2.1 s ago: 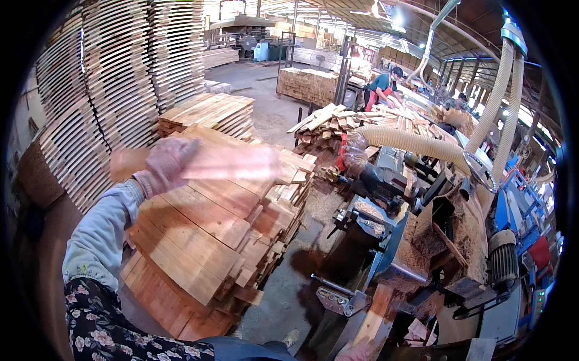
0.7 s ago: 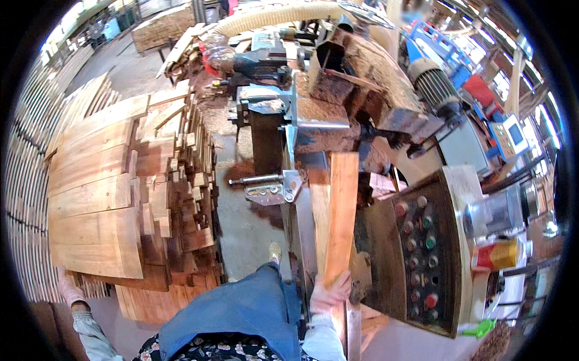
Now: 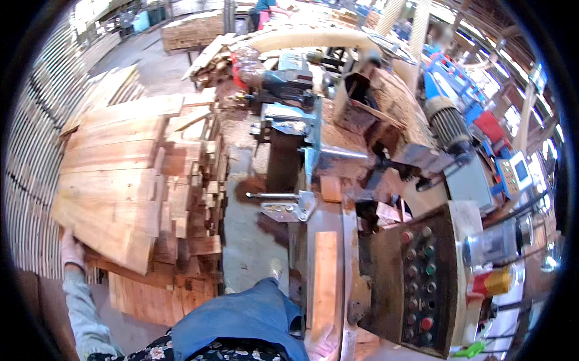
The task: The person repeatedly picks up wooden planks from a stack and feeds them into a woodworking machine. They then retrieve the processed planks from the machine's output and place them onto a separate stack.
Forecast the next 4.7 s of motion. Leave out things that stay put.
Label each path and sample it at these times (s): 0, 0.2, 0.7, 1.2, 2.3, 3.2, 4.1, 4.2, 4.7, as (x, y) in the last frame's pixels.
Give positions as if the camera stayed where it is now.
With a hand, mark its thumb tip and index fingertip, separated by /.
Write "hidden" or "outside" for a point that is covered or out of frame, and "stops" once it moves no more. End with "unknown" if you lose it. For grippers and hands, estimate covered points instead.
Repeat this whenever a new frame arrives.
pair of orange wooden planks: (324, 282) (334, 252) (317, 222) hidden hidden hidden hidden hidden hidden
pair of pale wooden planks: (100, 235) (112, 227) (136, 187) (312, 263) (319, 271) (320, 213) hidden hidden hidden
pair of pale wooden planks: (107, 187) (107, 187) (107, 187) (107, 187) (113, 167) (181, 145) (346, 235) (342, 212) (320, 251)
pair of reddish wooden planks: (116, 134) (116, 134) (116, 134) (116, 134) (116, 134) (116, 134) (131, 118) (126, 123) (119, 144)
left hand: (71, 227)/(73, 221) (85, 222)/(83, 209) (120, 180)/(124, 175) (290, 256)/(280, 237) (84, 169)/(90, 166) (194, 148)/(191, 144) (158, 113)/(150, 98) (159, 117)/(150, 101) (121, 153)/(113, 135)
right hand: (311, 329)/(336, 320) (321, 303)/(341, 293) (259, 248)/(267, 206) (304, 324)/(333, 309) (309, 319)/(327, 312) (252, 236)/(266, 195) (328, 272)/(347, 265) (333, 259)/(351, 253) (310, 283)/(334, 270)

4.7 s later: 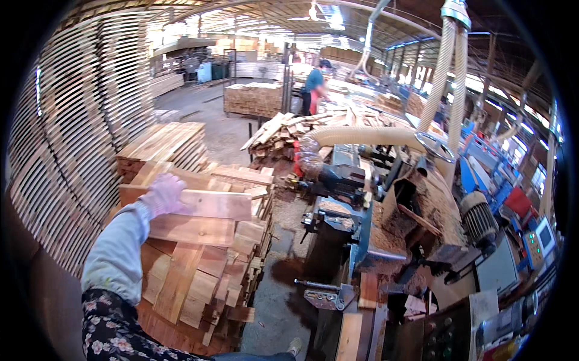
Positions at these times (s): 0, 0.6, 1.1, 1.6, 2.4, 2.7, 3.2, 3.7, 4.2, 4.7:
pair of pale wooden planks: (349, 337) (366, 302) (370, 295) hidden hidden hidden hidden hidden hidden hidden
pair of reddish wooden planks: (185, 203) (195, 223) (320, 284) (367, 357) (356, 339) (364, 319) (372, 306) hidden hidden hidden
pair of long wooden planks: (178, 278) (178, 278) (178, 278) (178, 278) (199, 248) (204, 256) (329, 268) outside (386, 289) (353, 347)
pair of pale wooden planks: hidden hidden hidden hidden hidden hidden (152, 279) (152, 279) (146, 277) (156, 264)
left hand: (186, 213)/(181, 192) (178, 241)/(184, 205) (324, 306)/(349, 303) (140, 212)/(124, 192) (211, 257)/(191, 221) (209, 241)/(191, 216) (320, 258)/(308, 238) (226, 281)/(207, 244) (128, 268)/(129, 262) (135, 255)/(138, 254)
right hand: outside/(358, 354) (351, 323)/(365, 316) (320, 351)/(346, 326) outside outside outside/(354, 355) (326, 316)/(337, 295) outside (357, 337)/(384, 332) outside

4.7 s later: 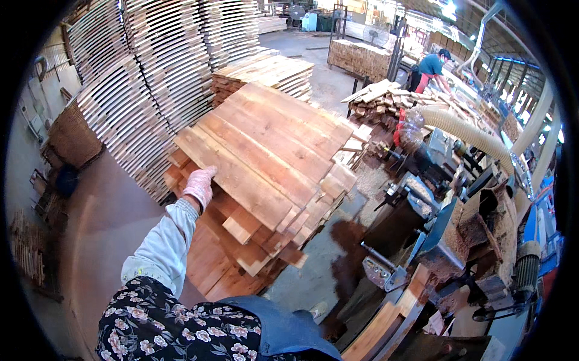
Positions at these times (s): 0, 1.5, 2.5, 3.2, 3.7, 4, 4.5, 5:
pair of pale wooden planks: (229, 180) (359, 354) (381, 328) (413, 294) hidden hidden hidden hidden
pair of reddish wooden planks: (264, 144) (264, 144) (273, 144) (352, 192) (370, 339) (393, 332) (421, 287) (390, 319)
pair of orange wooden planks: (291, 116) (291, 116) (291, 116) (291, 116) (291, 116) (286, 119) (276, 127) (277, 136)
left hand: (209, 167)/(212, 167) (290, 168)/(287, 155) (254, 129)/(256, 132) (356, 195)/(353, 192) (351, 140)/(344, 115) (313, 131)/(310, 106) (270, 149)/(288, 111) (268, 155)/(286, 123)
right hand: (351, 350)/(368, 350) outside (333, 359)/outside (351, 288)/(385, 265) outside outside (371, 322)/(395, 332) (332, 359)/outside

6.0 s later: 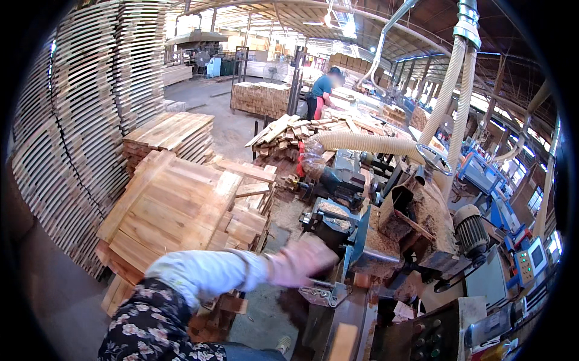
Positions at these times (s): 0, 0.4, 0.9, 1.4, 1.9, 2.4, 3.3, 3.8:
pair of orange wooden planks: (342, 343) (375, 297) (349, 314) (355, 300) (357, 298) hidden hidden hidden
pair of long wooden planks: (134, 194) (134, 194) (136, 180) (149, 203) (269, 228) (346, 351) (352, 321) (351, 313)
pair of reddish wooden planks: hidden hidden (163, 275) (163, 275) (163, 275) (163, 275) (151, 240) (150, 238)
left hand: (311, 280)/(330, 258) (212, 239)/(193, 211) (140, 203)/(124, 179) (152, 203)/(148, 203) (283, 234)/(278, 224) (170, 236)/(146, 225) (132, 236)/(133, 235) (129, 229)/(130, 228)
right hand: outside (340, 340)/(362, 335) outside/(346, 358) (330, 346)/(349, 340) (292, 296)/(307, 271) outside outside/(354, 355) (335, 346)/(356, 337)

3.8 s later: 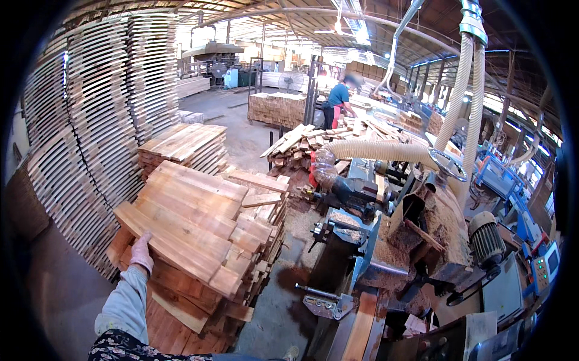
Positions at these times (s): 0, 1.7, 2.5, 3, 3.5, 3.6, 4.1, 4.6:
pair of reddish wooden planks: (167, 242) (363, 307) (374, 323) (360, 303) hidden hidden hidden hidden
pair of knotted wooden planks: (185, 215) (176, 222) (210, 209) (294, 254) outside (357, 358) (381, 306) outside
pair of pale wooden planks: (199, 183) (199, 183) (199, 183) (199, 183) (206, 189) (205, 188) (201, 206) (218, 225)
left hand: (147, 232)/(149, 231) (171, 218)/(175, 218) (196, 210)/(200, 210) (306, 280)/(307, 275) (233, 194)/(228, 175) (228, 196)/(224, 176) (226, 211)/(214, 197) (187, 238)/(196, 204)
right hand: (342, 360)/(365, 352) (342, 354)/(363, 352) (340, 351)/(365, 346) (301, 331)/(329, 309) outside outside (346, 352)/(377, 350) outside

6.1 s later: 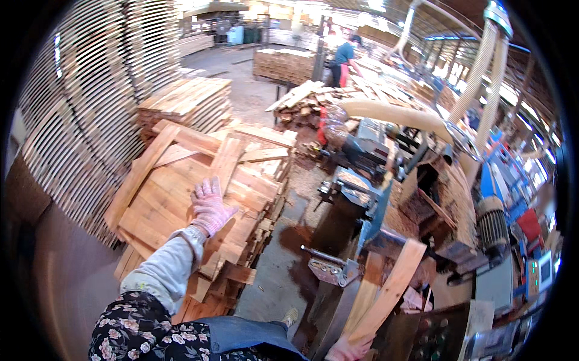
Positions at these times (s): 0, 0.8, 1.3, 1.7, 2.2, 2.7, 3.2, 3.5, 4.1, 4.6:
pair of pale wooden planks: (387, 293) (352, 321) (364, 280) hidden hidden hidden hidden hidden hidden hidden
pair of long wooden planks: (140, 174) (144, 170) (146, 165) (148, 167) (156, 173) (150, 178) (147, 220) (153, 220) (139, 212) (144, 209)
pair of narrow wooden planks: (192, 138) (192, 138) (192, 138) (192, 138) (200, 138) (205, 147) (229, 179) (289, 230) (344, 347) (386, 267)
left hand: (236, 208)/(214, 178) (152, 187)/(139, 163) (152, 188)/(140, 164) (149, 193)/(138, 169) (151, 205)/(136, 177) (150, 200)/(144, 184) (144, 207)/(154, 207) (150, 202)/(160, 205) (134, 204)/(136, 194) (123, 195)/(129, 191)
right hand: (349, 330)/(375, 332) (334, 352)/(354, 346) (333, 257)/(350, 241) (203, 139)/(208, 115) (209, 173)/(209, 153) (224, 185)/(226, 167) (257, 224)/(267, 198) (297, 279)/(319, 255) outside (350, 308)/(379, 304)

